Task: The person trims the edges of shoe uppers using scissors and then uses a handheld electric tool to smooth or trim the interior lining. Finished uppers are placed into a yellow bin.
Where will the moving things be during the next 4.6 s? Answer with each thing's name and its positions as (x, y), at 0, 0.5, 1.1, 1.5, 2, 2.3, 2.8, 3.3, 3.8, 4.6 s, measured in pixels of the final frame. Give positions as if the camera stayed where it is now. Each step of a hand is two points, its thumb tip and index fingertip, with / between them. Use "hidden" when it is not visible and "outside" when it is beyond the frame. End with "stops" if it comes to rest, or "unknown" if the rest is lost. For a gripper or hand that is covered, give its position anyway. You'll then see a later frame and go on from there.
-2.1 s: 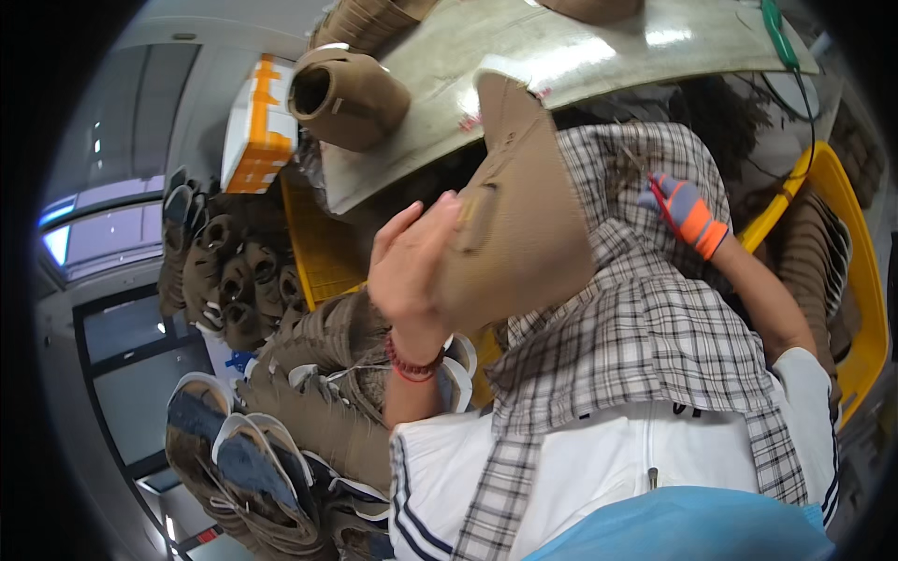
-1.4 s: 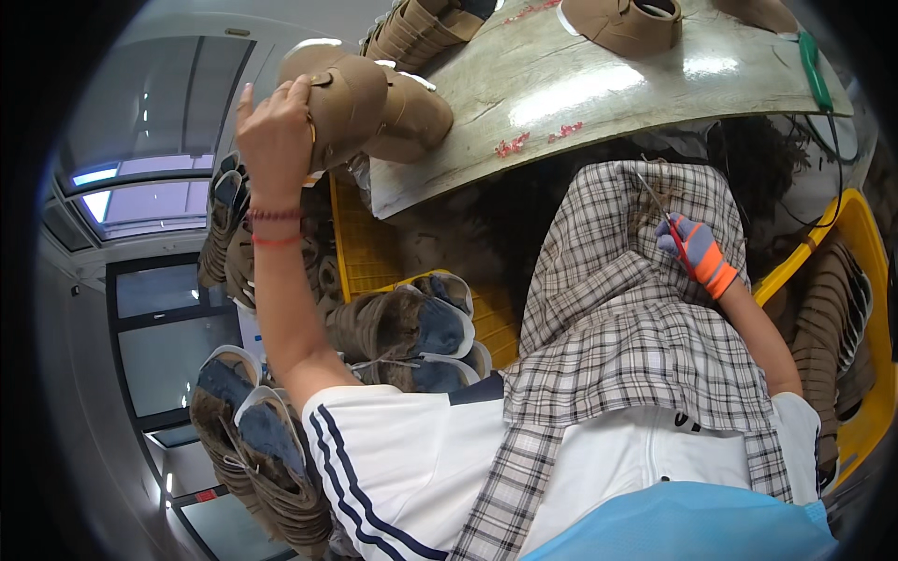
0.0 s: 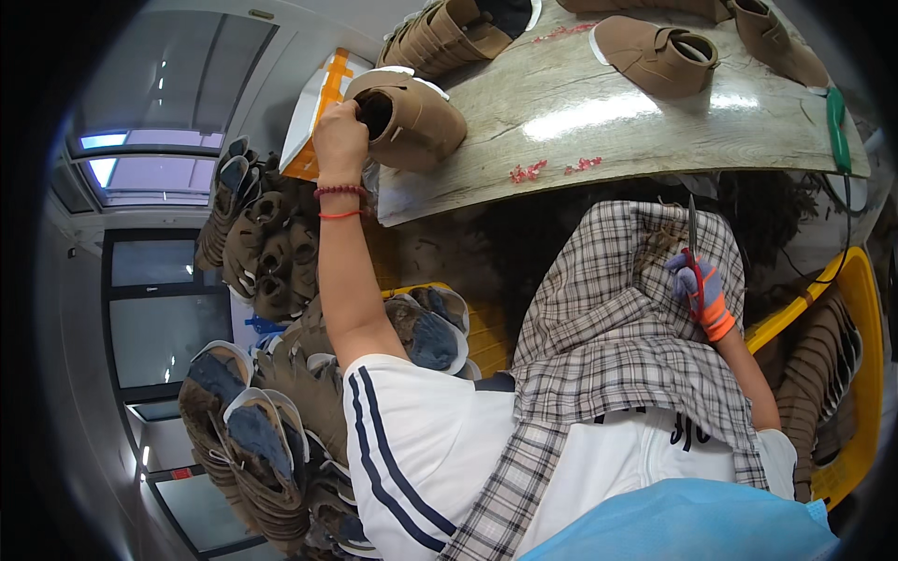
red-handled scissors: (692, 252) (690, 250) (688, 251) (687, 250) (687, 252) (687, 256) (690, 248) (723, 240) (641, 278) (628, 274)
brown shoe upper: (657, 56) (657, 56) (657, 56) (657, 56) (657, 56) (657, 56) (664, 59) (550, 155) (585, 291) (589, 288)
left hand: (362, 117)/(357, 113) (346, 122)/(346, 112) (348, 110)/(351, 108) (368, 122)/(354, 115) (335, 111)/(341, 109) (408, 169)/(435, 165) (676, 44)/(654, 25) (472, 164)/(491, 156) (530, 299)/(533, 285) (538, 286)/(544, 271)
right hand: (679, 269)/(670, 267) (677, 268)/(670, 267) (675, 270)/(669, 268) (674, 271)/(669, 268) (673, 273)/(669, 270) (673, 268)/(669, 268) (676, 265)/(670, 269) (696, 256)/(708, 236) (657, 287)/(656, 265) (643, 279)/(643, 259)

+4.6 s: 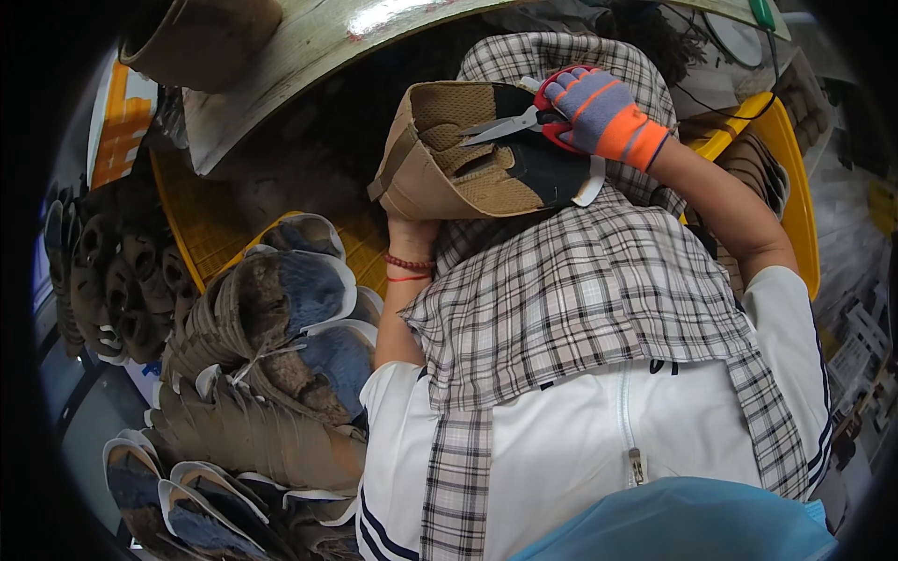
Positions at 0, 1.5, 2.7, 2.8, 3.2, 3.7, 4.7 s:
red-handled scissors: (530, 119) (559, 176) (560, 179) (558, 182) (556, 163) (506, 142) (492, 167)
brown shoe upper: (477, 150) (476, 164) (476, 163) (476, 163) (474, 160) (457, 163) (459, 163)
left hand: (415, 164)/(414, 146) (438, 217)/(428, 194) (432, 214)/(427, 191) (432, 211)/(426, 193) (434, 212)/(427, 192) (428, 213)/(437, 194) (430, 205)/(442, 193)
right hand: (552, 123)/(548, 99) (586, 181)/(577, 158) (581, 182)/(577, 160) (580, 181)/(580, 160) (581, 173)/(588, 150) (540, 152)/(532, 123) (530, 161)/(523, 138)

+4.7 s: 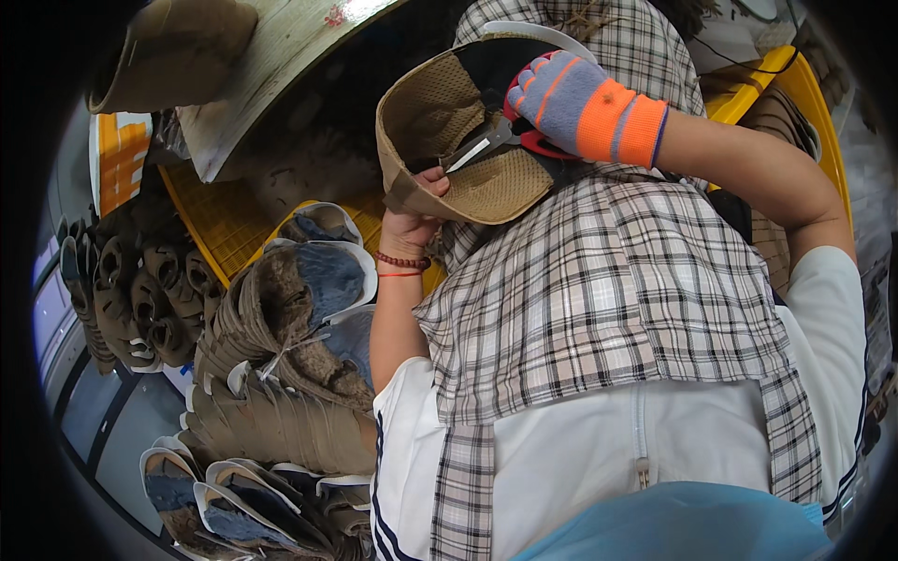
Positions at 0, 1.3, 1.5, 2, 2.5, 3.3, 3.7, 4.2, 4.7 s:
red-handled scissors: (501, 135) (524, 133) (512, 138) (514, 134) (566, 97) (558, 97) (555, 97) (544, 100) (525, 109)
brown shoe upper: (466, 133) (473, 135) (472, 136) (472, 132) (478, 126) (481, 139) stops
left hand: (441, 181)/(454, 166) (452, 187)/(453, 165) (448, 189)/(447, 168) (438, 182)/(438, 165) (419, 111)/(423, 98) (431, 137)/(421, 113) (431, 142)/(422, 119) (428, 136)/(420, 120) (423, 127)/(418, 125)
right hand: (542, 124)/(531, 101) (555, 160)/(562, 111) (547, 172)/(553, 117) (550, 148)/(557, 116) (581, 73)/(612, 134) (568, 96)/(608, 121) (573, 103)/(605, 117) (550, 97)/(603, 129) (544, 119)/(581, 126)

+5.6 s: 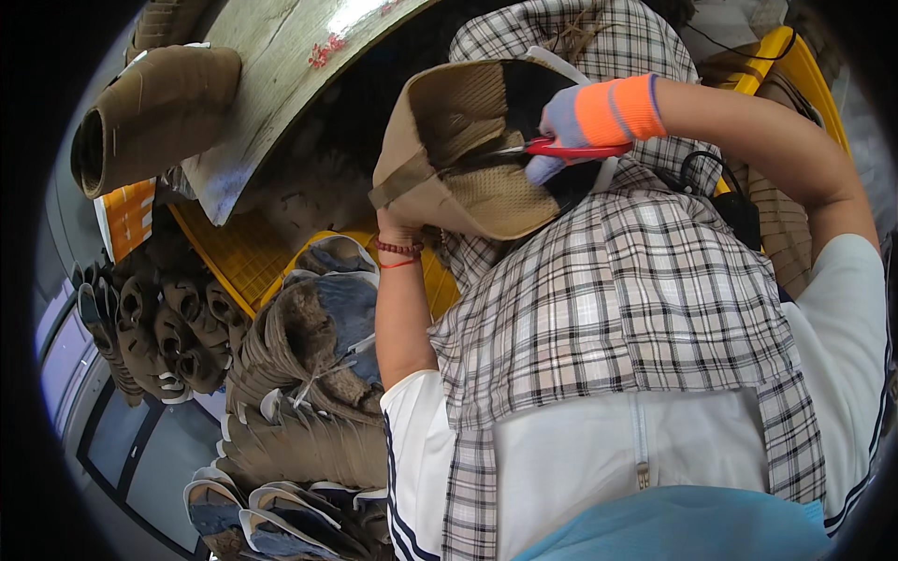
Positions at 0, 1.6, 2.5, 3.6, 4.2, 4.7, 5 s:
red-handled scissors: (530, 147) (561, 98) (549, 67) hidden hidden hidden hidden
brown shoe upper: (474, 150) (467, 125) hidden (179, 277) hidden hidden hidden
nested stack of brown shoe uppers: (196, 95) (196, 95) (196, 95) (181, 203) (271, 41) outside outside
right hand: (556, 168)/(570, 151) (579, 143)/(580, 89) (540, 98)/(544, 81) outside outside outside outside

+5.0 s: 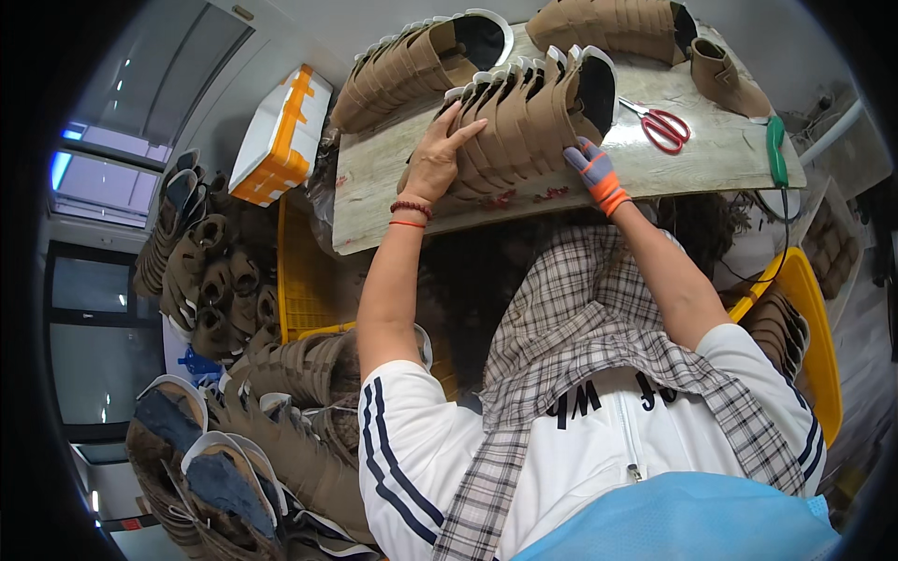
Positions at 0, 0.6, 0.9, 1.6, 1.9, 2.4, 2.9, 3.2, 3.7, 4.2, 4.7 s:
nested stack of brown shoe uppers: (515, 126) (519, 125) (515, 124) (498, 129) (491, 130) (346, 32) (392, 39) outside stops
left hand: (453, 143)/(480, 120) (510, 134)/(503, 105) (508, 140)/(540, 117) (377, 198)/(367, 202) (396, 184)/(391, 176) (297, 80)/(293, 81) (305, 112)/(301, 123) (471, 146)/(457, 126) (646, 244)/(654, 244) (703, 283)/(706, 284) (698, 283)/(701, 284)
right hand: (564, 150)/(563, 144) (555, 153)/(557, 145) (553, 155)/(554, 149) (545, 148)/(546, 135) (493, 165)/(495, 143) (373, 6)/outside (480, 82)/(491, 37) (785, 343)/(802, 340) (774, 452)/(773, 448) (760, 413)/(761, 408) (761, 409)/(758, 404)

